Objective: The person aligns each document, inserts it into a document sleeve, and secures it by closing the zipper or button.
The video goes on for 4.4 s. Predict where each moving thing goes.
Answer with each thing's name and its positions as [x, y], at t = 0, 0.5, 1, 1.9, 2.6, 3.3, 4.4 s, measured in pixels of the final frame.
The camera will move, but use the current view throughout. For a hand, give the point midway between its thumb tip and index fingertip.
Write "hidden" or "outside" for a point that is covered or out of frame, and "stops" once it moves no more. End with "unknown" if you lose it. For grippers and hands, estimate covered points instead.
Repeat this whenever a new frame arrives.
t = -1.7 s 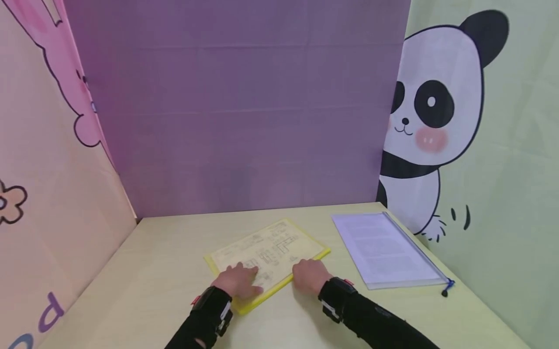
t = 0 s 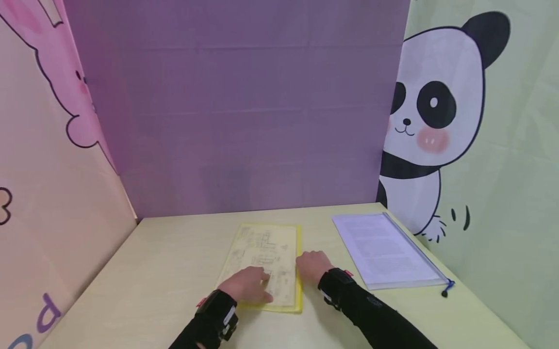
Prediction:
right hand: [307, 270] [304, 262] [305, 268] [308, 280] [310, 288] [312, 295] [317, 306]

